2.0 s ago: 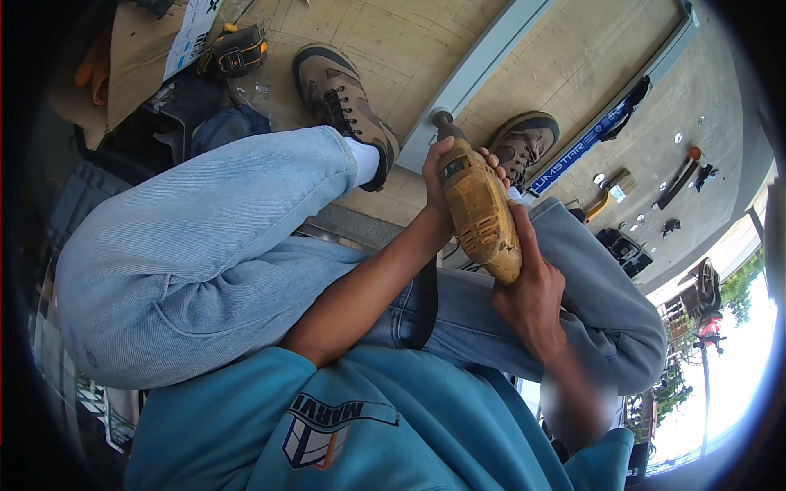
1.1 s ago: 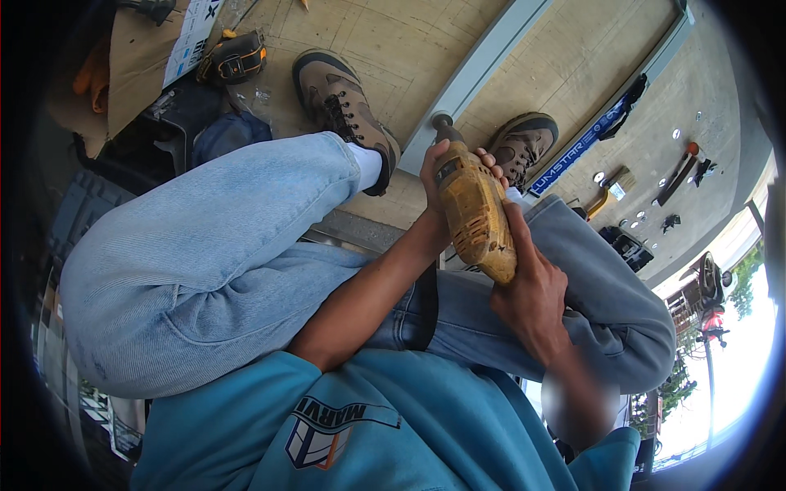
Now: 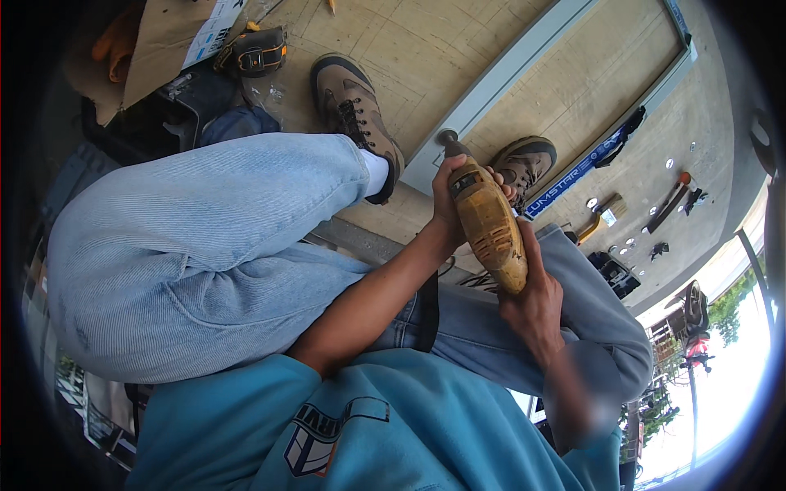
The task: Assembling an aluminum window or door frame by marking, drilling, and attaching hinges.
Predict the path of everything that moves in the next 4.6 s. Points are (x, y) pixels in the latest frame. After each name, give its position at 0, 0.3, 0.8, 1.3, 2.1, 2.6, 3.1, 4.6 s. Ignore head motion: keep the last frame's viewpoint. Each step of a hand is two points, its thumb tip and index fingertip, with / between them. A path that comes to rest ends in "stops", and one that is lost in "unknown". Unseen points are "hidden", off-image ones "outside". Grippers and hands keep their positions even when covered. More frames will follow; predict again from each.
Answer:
yellow corded drill with hole saw: (486, 221) (499, 231) (510, 268) (501, 261) (507, 318) (506, 294) (523, 308) (523, 308)
left hand: (460, 154)/(490, 174) (472, 162)/(501, 184) (558, 176)/(554, 187) (540, 207)/(533, 217) (451, 104)/(424, 75) (430, 131)/(395, 100) (424, 119)/(403, 89) (433, 110)/(419, 96)
right hand: (507, 284)/(526, 220) (515, 292)/(538, 236) (540, 353)/(592, 345) (630, 261)/(640, 241) (531, 312)/(533, 312) (526, 295)/(519, 297) (533, 284)/(536, 281) (697, 292)/(702, 275)

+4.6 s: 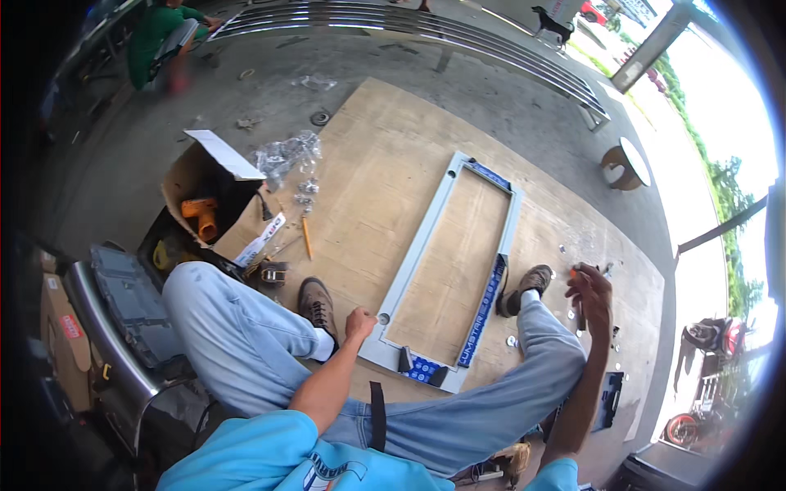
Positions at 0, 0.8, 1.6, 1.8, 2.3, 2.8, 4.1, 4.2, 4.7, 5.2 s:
small screwdriver: (575, 274) (417, 313) (399, 311) (398, 313) (398, 312) (396, 309) (395, 308) (396, 309) stops
left hand: (375, 320)/(366, 315) (380, 336)/(373, 330) (380, 332)/(374, 325) (381, 333)/(374, 327) (383, 333)/(374, 326) (383, 332)/(374, 326) (374, 330)/(373, 326) (381, 329)/(376, 327) (384, 319)/(383, 313) (377, 319)/(380, 311)
right hand: (582, 277)/(576, 270) (422, 313)/(419, 310) (408, 312)/(402, 312) (407, 312)/(399, 311) (409, 313)/(399, 313) (404, 311)/(402, 312) (404, 307)/(398, 309) (406, 309)/(400, 311) (413, 319)/(408, 319) (410, 315)/(400, 314)

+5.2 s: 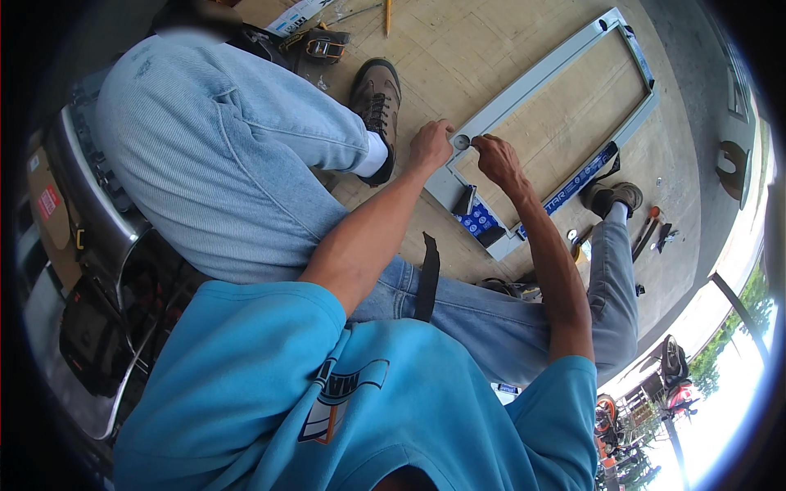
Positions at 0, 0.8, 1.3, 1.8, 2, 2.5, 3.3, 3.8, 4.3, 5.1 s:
small screwdriver: (473, 144) (472, 146) (475, 149) (473, 143) (474, 144) (472, 150) (465, 159) (465, 141) (508, 167) (531, 227)
small aluminum cutout disc: (462, 142) (460, 142) (459, 143) (459, 143) (459, 143) (460, 144) (463, 143) (482, 103) (488, 95) (579, 123)
left hand: (442, 138)/(449, 130) (446, 144)/(454, 135) (444, 144)/(450, 132) (444, 149)/(452, 137) (443, 148)/(449, 139) (449, 149)/(454, 142) (457, 150)/(457, 142) (447, 133)/(441, 116) (467, 98)/(486, 79) (556, 128)/(602, 117)
right hand: (485, 152)/(473, 144) (483, 154)/(476, 151) (488, 156)/(479, 151) (487, 152)/(477, 147) (487, 153)/(479, 148) (486, 159)/(477, 154) (471, 163)/(466, 162) (472, 153)/(468, 145) (517, 172)/(513, 169) (532, 239)/(530, 234)

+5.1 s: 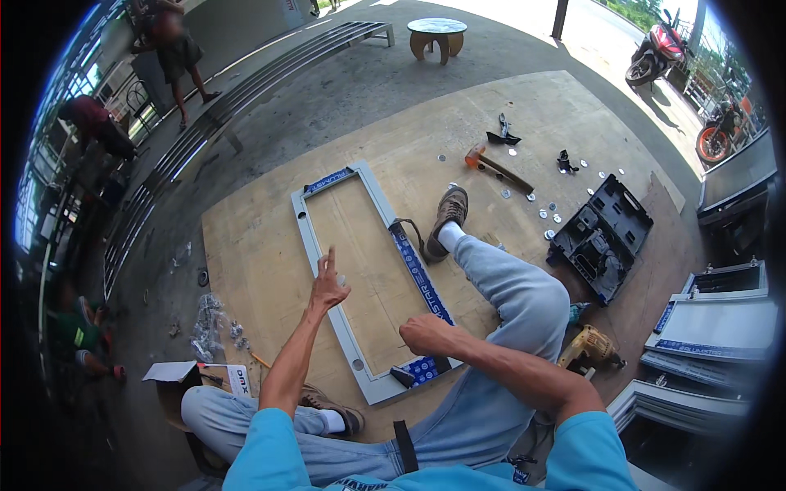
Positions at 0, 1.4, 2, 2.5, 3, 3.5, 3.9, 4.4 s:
empty clear plastic bag: hidden hidden (172, 363) (204, 326) (283, 348) (327, 434) (240, 335) (168, 355)
clear plastic bag of hinges: hidden hidden hidden (183, 328) (183, 328) (183, 328) (183, 328) (196, 316)
left hand: (346, 298)/(331, 264) (205, 380)/(192, 353) (159, 375)/(159, 369) (218, 326)/(199, 323) (283, 360)/(277, 350) (313, 439)/(309, 431) (213, 331)/(214, 327) (202, 320)/(182, 318)
right hand: (416, 342)/(414, 341) (371, 385)/(360, 379) (397, 389)/(364, 367) (391, 392)/(381, 375) (510, 344)/(497, 341) (399, 375)/(389, 367) (403, 368)/(396, 359) (399, 379)/(402, 377)

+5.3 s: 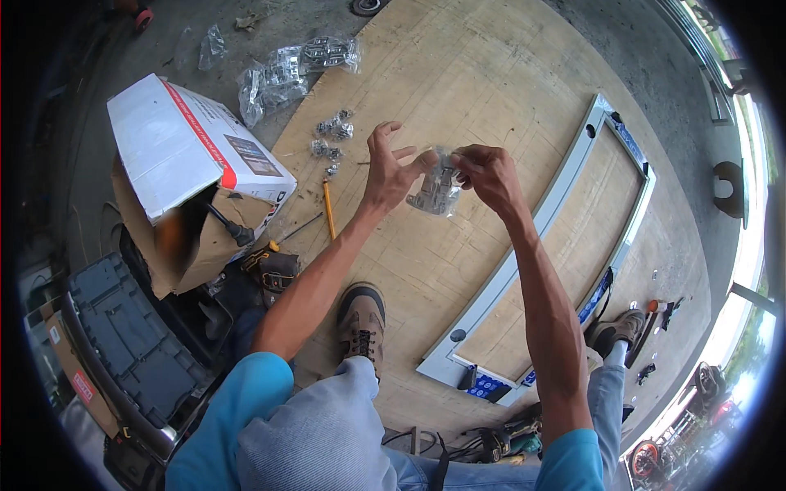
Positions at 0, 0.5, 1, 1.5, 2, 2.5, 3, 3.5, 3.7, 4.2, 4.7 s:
clear plastic bag of hinges: (437, 184) (435, 200) (410, 230) (411, 225) (396, 184) (387, 195) (392, 219) (343, 164) stops
metal cabinet hinge: hidden hidden hidden hidden (404, 166) (392, 173) (404, 207) (477, 278) (454, 333) stops
torn scrap of clear plastic: hidden hidden hidden hidden hidden (403, 199) (386, 294) (340, 260) stops
left hand: (446, 162)/(422, 134) (440, 171)/(436, 167) (418, 194)/(415, 189) (413, 179)/(410, 188) (403, 129)/(399, 137) (395, 137)/(391, 144) (417, 174)/(412, 176) (430, 190)/(424, 162) (442, 346)/(454, 323) (439, 326)/(454, 322) (433, 324)/(457, 305)
right hand: (455, 157)/(455, 159) (460, 185)/(455, 182) (436, 194)/(434, 203) (425, 200)/(434, 202) (384, 315)/(394, 315) (407, 204)/(421, 211) (421, 218)/(438, 200) (507, 293)/(500, 290) (468, 340)/(460, 337) (463, 334)/(463, 338) (486, 344)/(488, 338)

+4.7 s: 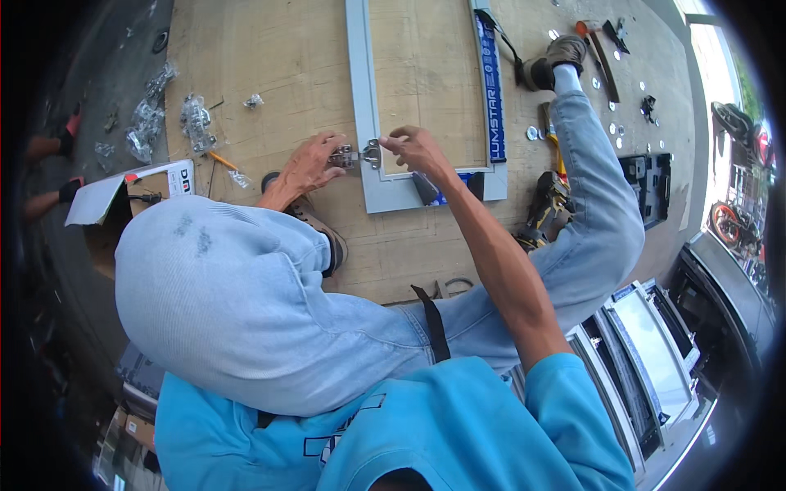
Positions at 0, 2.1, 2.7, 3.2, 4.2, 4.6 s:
black and yellow cordless drill: (540, 214) (705, 251) (548, 184) (559, 188) (542, 187) (541, 187)
left hand: (340, 172)/(342, 141) (347, 158)/(341, 148) stops
right hand: (378, 142)/(391, 140) (741, 295)/(755, 278) (533, 175)/(542, 135) (541, 172)/(550, 135) (520, 172)/(531, 133) (518, 172)/(530, 132)

